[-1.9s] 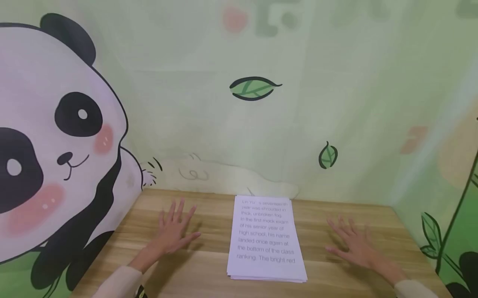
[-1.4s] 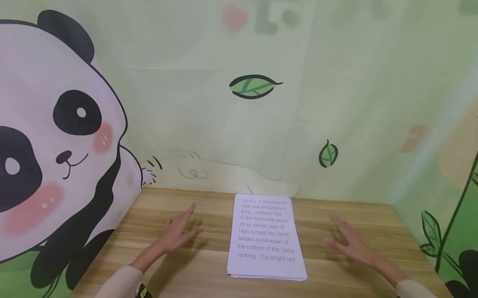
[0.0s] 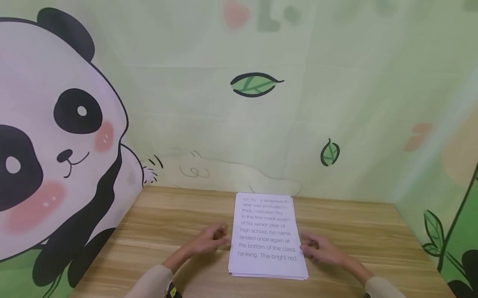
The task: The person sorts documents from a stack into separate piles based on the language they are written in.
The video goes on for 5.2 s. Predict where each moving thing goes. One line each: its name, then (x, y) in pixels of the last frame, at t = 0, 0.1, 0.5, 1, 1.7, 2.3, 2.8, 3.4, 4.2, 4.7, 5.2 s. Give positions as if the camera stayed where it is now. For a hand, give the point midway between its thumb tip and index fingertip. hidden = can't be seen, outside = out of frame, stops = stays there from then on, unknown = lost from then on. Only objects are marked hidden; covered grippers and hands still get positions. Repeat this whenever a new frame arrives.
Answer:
white sheet with English text: (267, 231) (267, 231) (265, 231) (265, 231) (262, 232) (262, 232) (263, 230) (258, 229) (242, 224) (225, 219) (206, 219)
left hand: (226, 225) (228, 229) (233, 229) (233, 231) (231, 227) (231, 232) (231, 234) (224, 233) (209, 227) (194, 223) (176, 222)
right hand: (293, 233) (292, 233) (288, 235) (287, 237) (284, 235) (287, 238) (289, 237) (283, 235) (270, 229) (253, 225) (234, 223)

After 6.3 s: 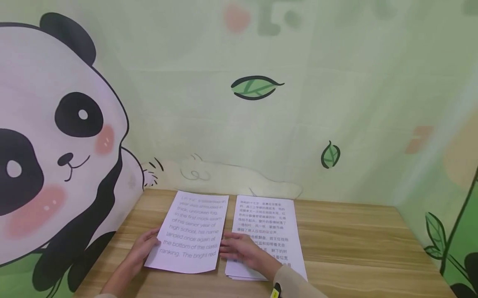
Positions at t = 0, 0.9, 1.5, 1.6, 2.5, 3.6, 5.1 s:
white sheet with Chinese text: (265, 233) (265, 233) (265, 233) (265, 233) (265, 233) (273, 245) (271, 242)
left hand: (164, 228) (155, 223) (183, 224) (189, 225) (231, 238) (233, 237) (235, 241)
right hand: (222, 231) (222, 230) (252, 231) (260, 231) (301, 239) (292, 241) (293, 240)

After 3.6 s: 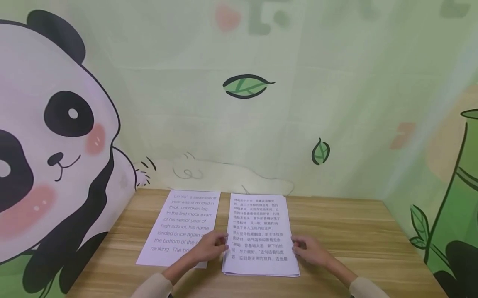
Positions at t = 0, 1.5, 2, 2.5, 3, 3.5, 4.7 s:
white sheet with Chinese text: (260, 231) (261, 229) (268, 224) (282, 224) (298, 225) (311, 225) (342, 232)
left hand: (227, 234) (229, 238) (234, 237) (247, 238) (261, 238) (272, 235) (302, 238)
right hand: (285, 236) (286, 235) (295, 235) (308, 235) (324, 238) (336, 239) (361, 244)

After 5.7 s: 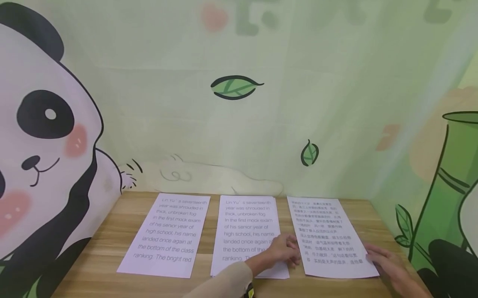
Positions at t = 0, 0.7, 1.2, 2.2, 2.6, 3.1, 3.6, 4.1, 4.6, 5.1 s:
white sheet with English text: (249, 233) (249, 233) (249, 233) (249, 233) (249, 233) (250, 233) (250, 233) (249, 233) (246, 228) (236, 224)
left hand: (291, 240) (278, 233) (247, 230) (213, 239) (216, 243) (216, 241) (217, 239) (217, 244) (212, 241) (201, 236)
right hand: (353, 242) (336, 236) (305, 235) (278, 239) (275, 240) (275, 239) (272, 235) (272, 239) (271, 238) (262, 239)

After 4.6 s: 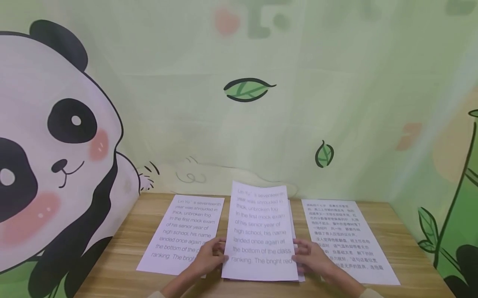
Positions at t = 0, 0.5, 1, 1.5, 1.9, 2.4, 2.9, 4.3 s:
white sheet with English text: (260, 230) (250, 226) (228, 222) (208, 226) (194, 228) (189, 232) stops
left hand: (227, 242) (216, 237) (195, 233) (176, 235) (164, 237) (157, 236) (157, 238) (216, 241)
right hand: (286, 241) (277, 241) (255, 237) (232, 240) (220, 240) (211, 241) (212, 240) (278, 233)

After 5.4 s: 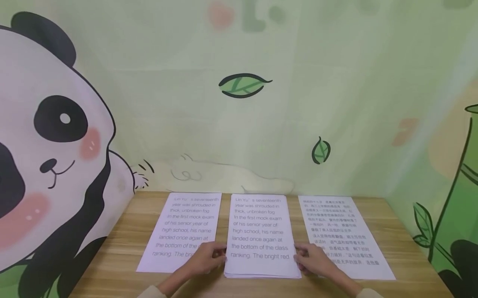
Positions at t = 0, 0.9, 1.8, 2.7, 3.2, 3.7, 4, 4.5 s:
white sheet with English text: (261, 232) (261, 234) (260, 230) (242, 224) (219, 223) (198, 226) (189, 227) (184, 230)
left hand: (227, 245) (233, 241) (226, 244) (207, 241) (187, 240) (167, 242) (158, 241) (153, 240)
right hand: (287, 243) (284, 242) (286, 245) (268, 242) (248, 240) (227, 240) (217, 239) (211, 238)

